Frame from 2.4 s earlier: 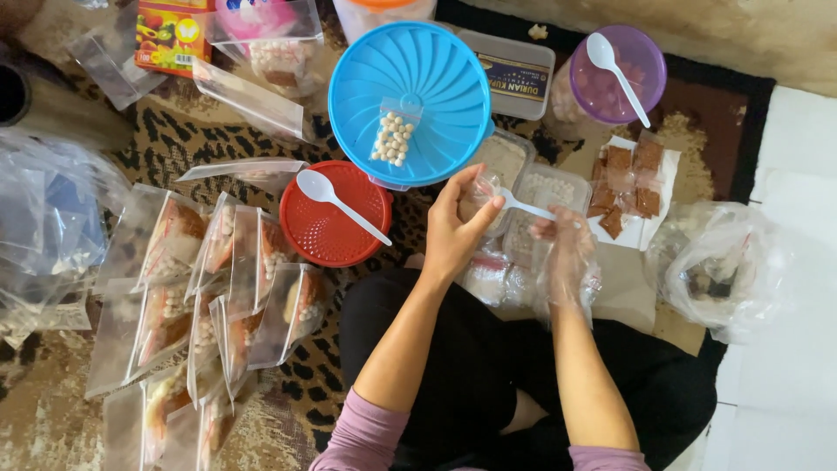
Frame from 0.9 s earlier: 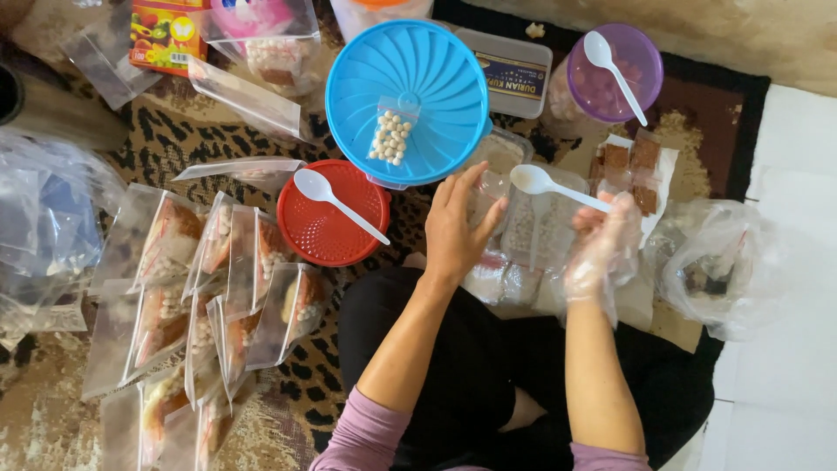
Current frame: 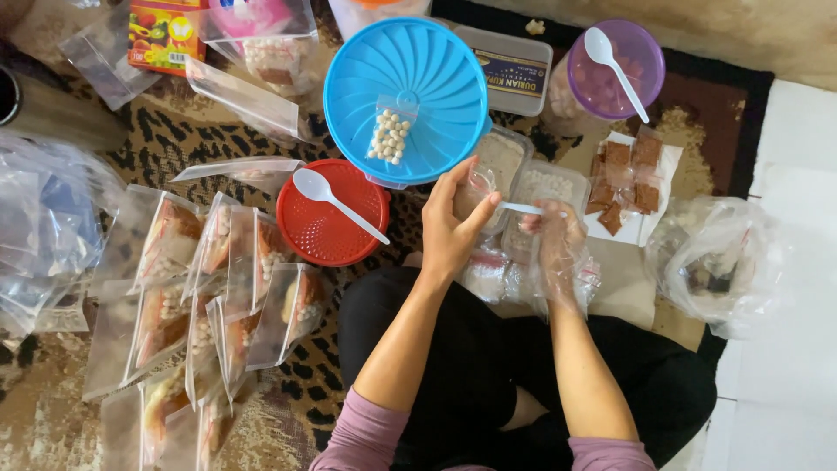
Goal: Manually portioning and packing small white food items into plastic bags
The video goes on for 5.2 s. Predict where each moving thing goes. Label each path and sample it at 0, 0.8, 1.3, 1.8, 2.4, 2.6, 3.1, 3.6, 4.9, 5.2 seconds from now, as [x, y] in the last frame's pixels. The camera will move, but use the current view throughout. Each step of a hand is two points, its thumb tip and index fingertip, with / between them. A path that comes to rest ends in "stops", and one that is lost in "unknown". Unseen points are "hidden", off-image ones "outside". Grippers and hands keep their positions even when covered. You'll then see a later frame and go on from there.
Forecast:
white plastic spoon: [515, 207] [565, 193] [531, 204] [561, 189] [511, 197] [512, 202] [518, 204] [579, 186] [510, 201] [513, 207]
small clear zip bag of powder: [476, 194] [489, 200] [491, 201] [491, 204] [481, 192] [482, 192] [484, 192] [490, 199] [481, 192] [483, 192]
left hand: [501, 195]/[473, 155] [510, 208]/[493, 166] [511, 212]/[496, 166] [511, 214]/[497, 168] [499, 199]/[479, 160] [502, 200]/[480, 161] [503, 200]/[481, 162] [507, 211]/[492, 168] [498, 196]/[478, 157] [499, 196]/[481, 157]
right hand: [550, 203]/[537, 202] [638, 198]/[617, 192] [585, 210]/[567, 208] [642, 182]/[613, 189] [547, 202]/[534, 198] [540, 200]/[527, 197] [559, 202]/[545, 200] [658, 189]/[636, 188] [539, 197]/[526, 197] [552, 207]/[534, 204]

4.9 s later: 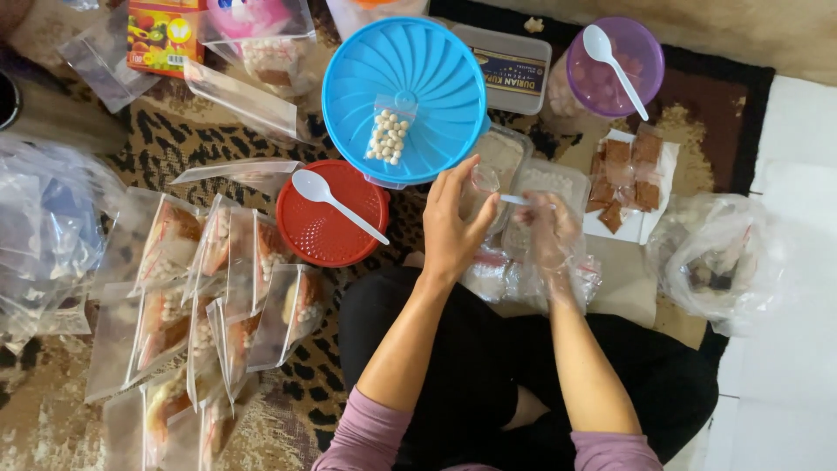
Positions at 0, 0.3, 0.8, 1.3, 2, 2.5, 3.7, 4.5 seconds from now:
white plastic spoon: [510, 199] [513, 205] [572, 186] [532, 199] [511, 197] [513, 203] [560, 189] [490, 216]
left hand: [497, 194]/[477, 155] [498, 194]/[480, 155] [502, 202]/[486, 162] [509, 209]/[496, 163] [496, 196]/[477, 154] [499, 195]/[478, 154] [511, 207]/[496, 159] [510, 205]/[490, 173]
right hand: [539, 195]/[526, 195] [552, 205]/[534, 202] [648, 193]/[622, 186] [582, 198]/[569, 203] [554, 207]/[540, 204] [554, 201]/[535, 198] [647, 181]/[615, 186] [524, 241]/[521, 215]

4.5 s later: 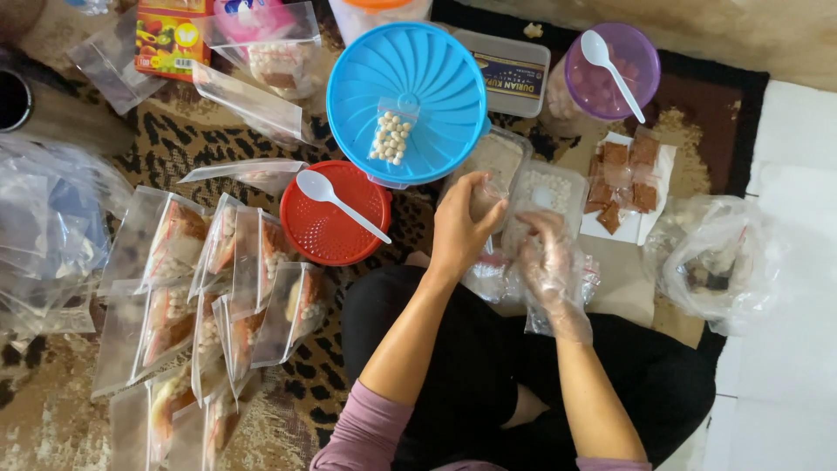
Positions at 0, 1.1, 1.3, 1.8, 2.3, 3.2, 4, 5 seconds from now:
small clear zip bag of powder: [487, 200] [494, 218] [494, 219] [533, 270] [574, 378] [610, 408] [597, 353] [576, 373]
left hand: [508, 204]/[488, 174] [477, 201]/[478, 201] [476, 201]/[479, 201] [516, 254]/[517, 251] [550, 384]/[552, 369] [508, 242]/[499, 239] [591, 337]/[596, 309] [558, 379]/[560, 360]
right hand: [522, 240]/[519, 214] [507, 208]/[519, 211] [512, 226]/[527, 167] [552, 268]/[559, 260] [595, 380]/[600, 374] [642, 421]/[643, 411] [626, 359]/[620, 354] [571, 386]/[587, 382]

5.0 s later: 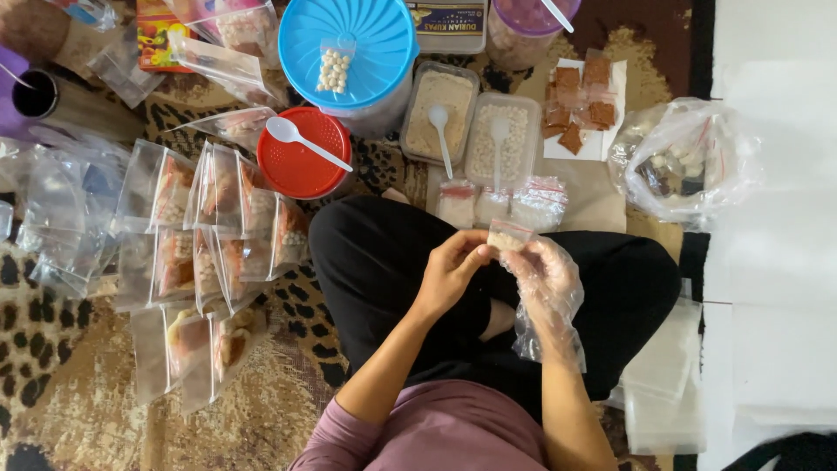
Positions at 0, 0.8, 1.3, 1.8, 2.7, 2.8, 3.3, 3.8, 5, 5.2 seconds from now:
white plastic spoon: [443, 140] [443, 140] [437, 127] [467, 121] [498, 107] [507, 97] [453, 118] [468, 131] [483, 100] [450, 133]
small clear zip bag of powder: [507, 239] [472, 220] [424, 138] [413, 120] [416, 121] [420, 116] [423, 118] [407, 115] [415, 117] [416, 118]
left hand: [491, 246]/[496, 234] [482, 220]/[459, 192] [441, 135]/[418, 112] [433, 117]/[409, 104] [434, 121]/[411, 100] [438, 122]/[415, 96] [446, 124]/[419, 95] [425, 111]/[400, 95] [437, 120]/[409, 96] [435, 117]/[407, 95]
right hand: [502, 249]/[518, 246] [479, 242]/[494, 228] [448, 164]/[442, 152] [478, 111]/[474, 110] [522, 80]/[514, 87] [534, 68]/[522, 78] [460, 95]/[460, 98] [477, 108]/[477, 109] [489, 81]/[486, 81] [450, 152]/[443, 135]

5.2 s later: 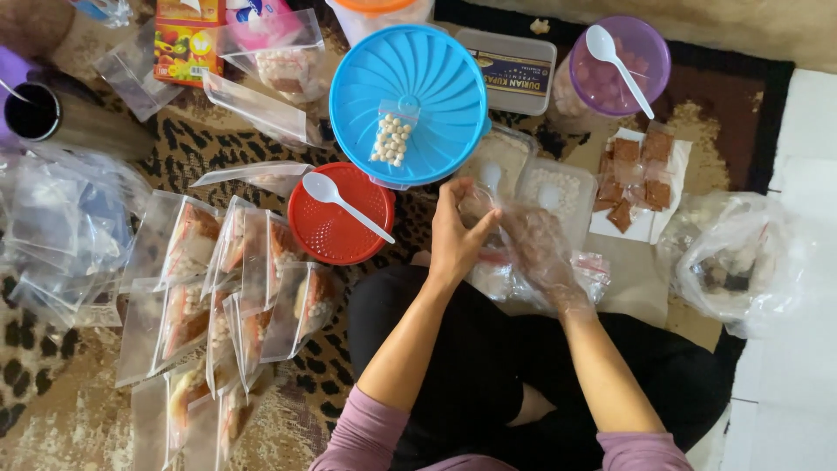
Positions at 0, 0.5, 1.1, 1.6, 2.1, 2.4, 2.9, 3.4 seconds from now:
small clear zip bag of powder: [477, 207] [491, 220] [495, 220] [495, 221] [499, 223] [522, 239] [547, 309] [552, 392]
left hand: [500, 212]/[469, 178] [497, 216]/[484, 189] [488, 201]/[489, 203] [483, 205]/[482, 207] [492, 205]/[490, 208] [514, 223]/[510, 216] [538, 324]/[527, 309] [551, 409]/[530, 393]
right hand: [503, 238]/[497, 217] [504, 213]/[510, 213] [509, 209]/[515, 211] [508, 228]/[531, 190] [517, 210]/[530, 199] [532, 223]/[538, 224] [571, 302]/[578, 301] [591, 403]/[589, 403]

